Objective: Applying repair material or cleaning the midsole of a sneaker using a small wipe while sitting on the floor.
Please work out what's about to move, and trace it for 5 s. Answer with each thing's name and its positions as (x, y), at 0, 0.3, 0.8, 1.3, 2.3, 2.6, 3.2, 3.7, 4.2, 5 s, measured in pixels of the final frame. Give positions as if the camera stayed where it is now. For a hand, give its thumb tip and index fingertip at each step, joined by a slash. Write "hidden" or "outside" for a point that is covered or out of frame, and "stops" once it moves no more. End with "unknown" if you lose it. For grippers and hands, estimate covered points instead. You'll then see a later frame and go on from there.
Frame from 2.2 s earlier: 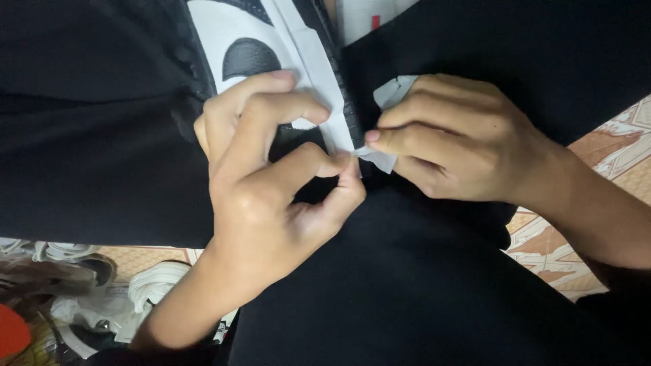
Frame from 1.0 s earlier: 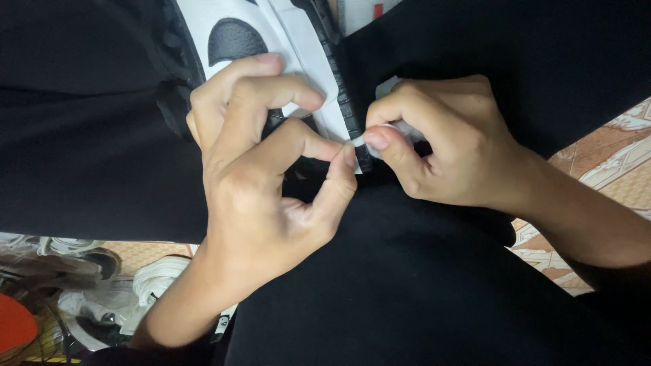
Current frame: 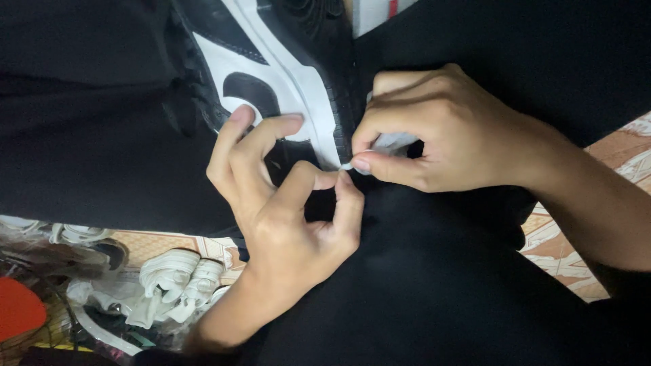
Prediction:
black and white Nike sneaker: (277, 76) (278, 75) (280, 74) (279, 69) (279, 80) (275, 85) (252, 89) (244, 82) (252, 81) (262, 88)
small white wipe: (390, 143) (390, 143) (390, 140) (373, 124) (389, 101) (383, 101) (379, 96) (380, 95) (399, 94) (423, 64)
left hand: (347, 173)/(338, 188) (352, 167)/(342, 181) (357, 166)/(343, 176) (341, 167)/(331, 164) (302, 133)/(322, 137) (304, 130)/(320, 141) (322, 165)/(317, 173) (302, 153)/(305, 154) (301, 155)/(292, 103) (314, 146)/(301, 117)
right hand: (359, 161)/(369, 152) (360, 162)/(368, 154) (365, 155)/(371, 148) (359, 140)/(371, 146) (353, 122)/(357, 127) (357, 125)/(370, 137) (344, 127)/(372, 145) (344, 126)/(366, 145) (344, 145)/(361, 151) (379, 110)/(378, 108)

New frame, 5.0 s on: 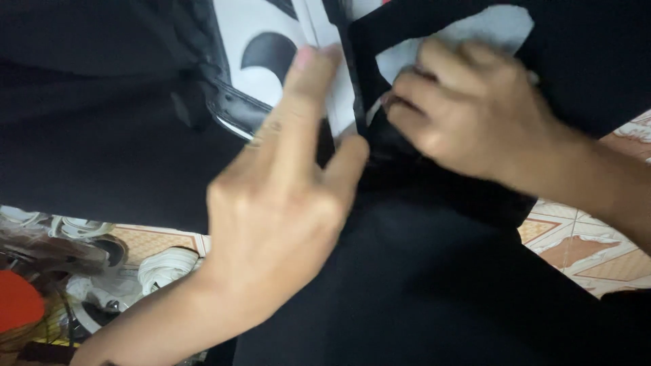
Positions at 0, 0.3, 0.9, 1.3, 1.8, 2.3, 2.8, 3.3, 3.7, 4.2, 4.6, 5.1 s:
black and white Nike sneaker: (277, 53) (273, 42) (277, 32) (271, 29) (272, 34) (264, 30) (265, 29) (260, 28) (261, 26) (259, 26) (256, 32) (259, 27)
small white wipe: (458, 41) (444, 40) (470, 46) (464, 49) (457, 52) (477, 58) (476, 61) (474, 61) (470, 61) (470, 59) (485, 71) (477, 60)
left hand: (333, 126)/(320, 90) (336, 125)/(324, 124) (352, 116)/(330, 136) (346, 119)/(337, 126) (357, 118)/(341, 120) (353, 103)/(338, 115) (354, 101)/(339, 111) (349, 98)/(338, 119) (346, 94)/(336, 125) (337, 88)/(332, 121) (329, 90)/(334, 113) (344, 95)/(338, 113)
right hand: (402, 93)/(401, 91) (415, 77)/(420, 87) (419, 113)/(427, 95) (396, 118)/(406, 115) (414, 81)/(433, 77) (412, 117)/(394, 133) (409, 112)/(396, 125) (408, 116)/(394, 128) (403, 121)/(390, 128) (407, 110)/(386, 127) (407, 119)/(379, 115) (379, 115)/(377, 114)

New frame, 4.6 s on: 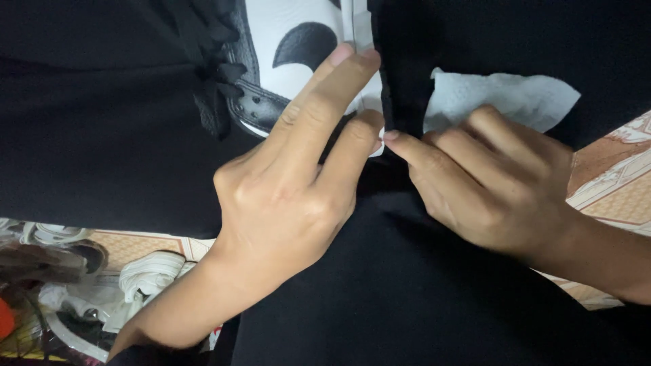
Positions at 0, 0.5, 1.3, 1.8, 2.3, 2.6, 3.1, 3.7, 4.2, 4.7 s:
black and white Nike sneaker: (303, 51) (307, 47) (312, 46) (314, 48) (318, 50) (320, 49) (314, 46) (318, 48) (341, 76) (336, 80)
small white wipe: (490, 97) (485, 87) (484, 90) (458, 138) (455, 137) (454, 135) (451, 140) (448, 131) (458, 145) (452, 152)
left hand: (361, 105)/(365, 125) (374, 111)/(369, 126) (377, 103)/(374, 126) (376, 111)/(381, 123) (381, 113)/(383, 120) (383, 111)/(380, 123) (384, 103)/(380, 122) (393, 112)/(385, 110) (412, 122)/(386, 115) (411, 111)/(384, 110)
right hand: (418, 134)/(395, 129) (394, 129)/(396, 128) (399, 131)/(395, 129) (396, 139)/(407, 69) (393, 140)/(406, 73) (399, 148)/(408, 74) (383, 130)/(407, 79) (396, 132)/(406, 88) (424, 158)/(449, 116) (405, 145)/(426, 110)

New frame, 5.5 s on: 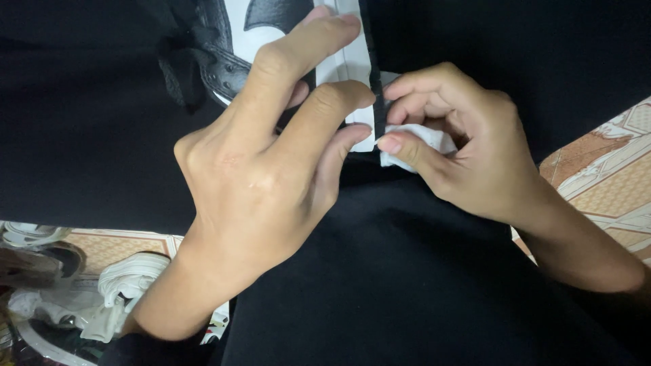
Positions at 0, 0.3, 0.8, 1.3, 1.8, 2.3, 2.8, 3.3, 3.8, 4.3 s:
black and white Nike sneaker: (295, 46) (293, 46) (289, 47) (276, 37) (279, 38) (282, 39) (276, 37) (274, 37) (284, 52) (289, 61)
small white wipe: (425, 140) (423, 141) (413, 141) (409, 140) (410, 137) (407, 134) (397, 139) (402, 136) (400, 138) (393, 151)
left hand: (375, 101)/(354, 101) (379, 96)/(357, 98) (371, 90)/(357, 86) (358, 81)/(358, 85) (361, 88)/(357, 82) (365, 89)/(357, 84) (369, 85)/(355, 83) (366, 82)/(355, 86) (367, 93)/(354, 89) (375, 101)/(350, 94)
right hand: (380, 149)/(390, 96) (371, 136)/(388, 96) (379, 125)/(385, 97) (371, 123)/(382, 95) (370, 122)/(381, 94) (360, 133)/(380, 96) (371, 122)/(377, 97) (366, 130)/(379, 98) (358, 130)/(376, 96) (370, 131)/(371, 103)

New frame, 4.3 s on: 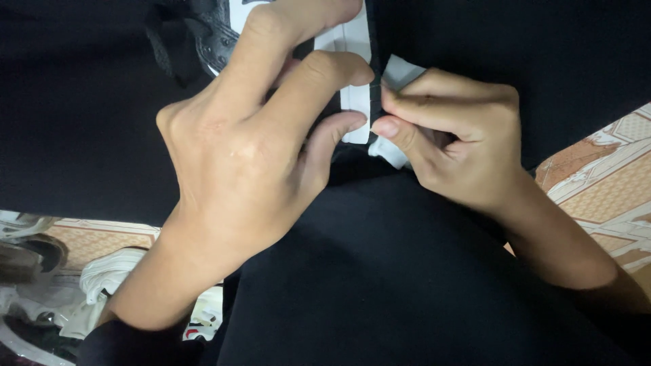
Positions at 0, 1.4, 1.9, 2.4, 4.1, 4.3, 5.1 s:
black and white Nike sneaker: (297, 43) (322, 72) (310, 51) outside outside hidden hidden
small white wipe: (395, 142) (415, 133) (431, 136) (472, 103) hidden outside outside
left hand: (381, 87)/(357, 77) (398, 160)/(331, 27) (384, 104)/outside (331, 150)/outside (157, 166)/outside (129, 189)/outside unknown
right hand: (372, 122)/(375, 94) (391, 115)/(393, 82) (465, 78)/(461, 13) (526, 27)/outside unknown

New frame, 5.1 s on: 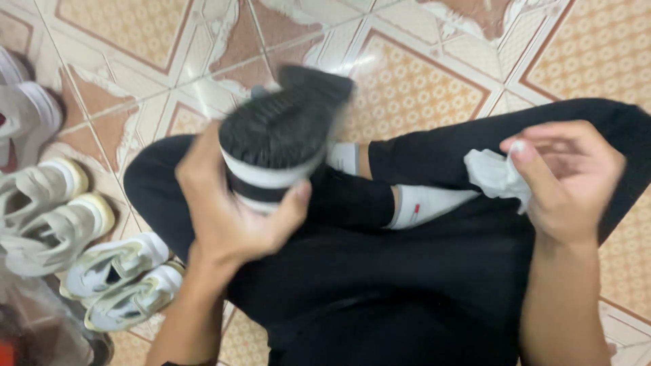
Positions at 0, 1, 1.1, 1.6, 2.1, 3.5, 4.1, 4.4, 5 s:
black and white Nike sneaker: (283, 137) outside outside outside outside outside outside outside hidden
black and white Nike sneaker: hidden outside outside (396, 80) (360, 164) (381, 120) (382, 119) (386, 119) (390, 120)
small white wipe: (498, 175) (486, 155) (482, 151) (460, 149) (462, 153) (474, 137) (469, 147) (461, 152) (455, 152)
left hand: (305, 179)/(266, 110) outside outside outside (324, 126)/(337, 133) (368, 145)/(354, 98) (414, 146)/(356, 98) (415, 147)/(358, 99) (415, 150)/(361, 109)
right hand: (516, 150)/(537, 137) (512, 135)/(519, 117) (507, 130)/(509, 121) (494, 125)/(492, 115) (495, 126)/(492, 119) (433, 146)/(450, 144) (427, 160)/(441, 133) (432, 162)/(437, 125) (437, 163)/(438, 126)

